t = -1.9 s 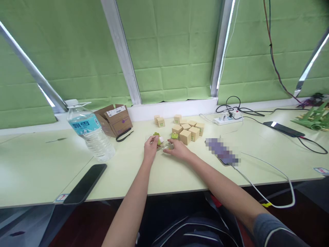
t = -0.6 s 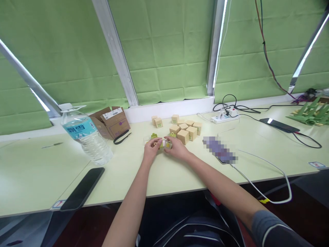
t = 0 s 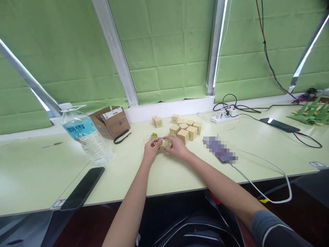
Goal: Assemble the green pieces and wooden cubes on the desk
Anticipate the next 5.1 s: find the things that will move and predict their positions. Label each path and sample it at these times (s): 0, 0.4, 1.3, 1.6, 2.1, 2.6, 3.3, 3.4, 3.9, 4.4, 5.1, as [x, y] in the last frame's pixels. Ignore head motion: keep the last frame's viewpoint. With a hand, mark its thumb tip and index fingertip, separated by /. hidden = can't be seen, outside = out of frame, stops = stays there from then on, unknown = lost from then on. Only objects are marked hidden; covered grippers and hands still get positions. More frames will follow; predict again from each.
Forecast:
left hand: [163, 139]/[162, 139] [163, 139]/[162, 139] [163, 140]/[163, 139] [163, 140]/[161, 139] [168, 146]/[165, 142] [163, 143]/[163, 141] [161, 147]/[162, 146] [161, 147]/[162, 147] [159, 146]/[161, 147] [162, 139]/[161, 142] [156, 136]/[154, 137]
right hand: [165, 148]/[163, 139] [165, 148]/[162, 139] [165, 149]/[162, 139] [163, 150]/[162, 138] [164, 152]/[163, 141] [165, 150]/[168, 143] [164, 145]/[165, 140] [165, 144]/[164, 141] [165, 148]/[160, 145] stops

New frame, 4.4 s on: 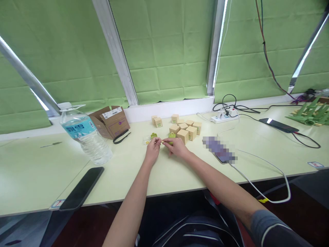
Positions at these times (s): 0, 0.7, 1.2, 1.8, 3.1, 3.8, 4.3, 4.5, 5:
green plastic toy shell (hollow half): [153, 135] [153, 135] [156, 131] [159, 137] [162, 138] [164, 139] stops
left hand: [162, 139]/[161, 142] [156, 136]/[154, 137] [154, 131]/[154, 132] [157, 136]/[155, 134] [165, 143]/[162, 133] [162, 141]/[162, 134] [164, 143]/[163, 137] [166, 144]/[164, 139] [162, 141]/[162, 140]

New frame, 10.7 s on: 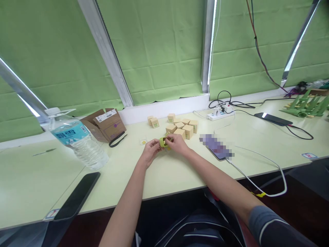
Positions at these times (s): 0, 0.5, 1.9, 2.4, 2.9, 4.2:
green plastic toy shell (hollow half): [162, 142] [162, 143] [160, 144] [160, 143] [162, 142] [158, 149]
left hand: [162, 143]/[161, 144] [161, 143]/[159, 144] [159, 143]/[157, 143] [159, 141]/[158, 142] [147, 138]/[149, 138] [147, 135]/[150, 136]
right hand: [166, 139]/[165, 143] [165, 140]/[165, 144] [164, 141]/[163, 143] [163, 141]/[163, 143] [167, 140]/[164, 140] [161, 147]/[158, 145]

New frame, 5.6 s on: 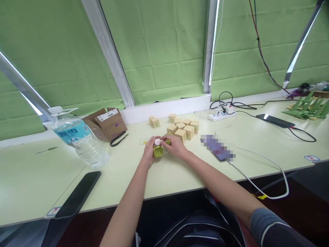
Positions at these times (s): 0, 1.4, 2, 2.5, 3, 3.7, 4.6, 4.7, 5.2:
green plastic toy shell (hollow half): [158, 151] [156, 151] [159, 146] [160, 142] [159, 139] stops
small white plastic mechanism: [157, 142] [157, 146] [160, 141] [162, 137] [164, 137] [163, 138] stops
left hand: [156, 136]/[160, 138] [153, 136]/[156, 142] [158, 138]/[161, 139] [159, 139]/[160, 137] [159, 140]/[158, 133] stops
right hand: [161, 142]/[160, 141] [157, 152]/[154, 145] [160, 143]/[158, 140] [163, 140]/[162, 134] [163, 139]/[165, 134] [163, 139]/[164, 137] [163, 140]/[163, 136] [163, 140]/[163, 136] [163, 141]/[162, 138]

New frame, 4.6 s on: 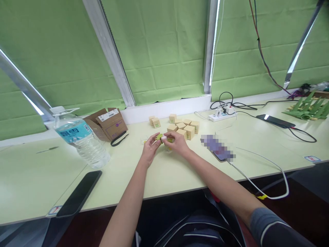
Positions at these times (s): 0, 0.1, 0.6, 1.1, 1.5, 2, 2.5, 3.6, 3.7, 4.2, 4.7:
left hand: [161, 141]/[159, 134] [162, 141]/[160, 133] [162, 140]/[161, 135] [160, 140]/[162, 137] [160, 139]/[163, 138] [158, 138]/[162, 135] [164, 144]/[162, 134] [164, 145]/[162, 135] [164, 144]/[162, 135] [163, 146]/[161, 133] [145, 142]/[142, 135]
right hand: [163, 140]/[163, 136] [164, 140]/[164, 136] [163, 141]/[162, 138] [163, 142]/[161, 140] [162, 143]/[159, 140] [163, 142]/[161, 137] [164, 139]/[162, 134] [170, 142]/[160, 138] [170, 142]/[161, 139] [163, 143]/[161, 138] [163, 142]/[163, 134]

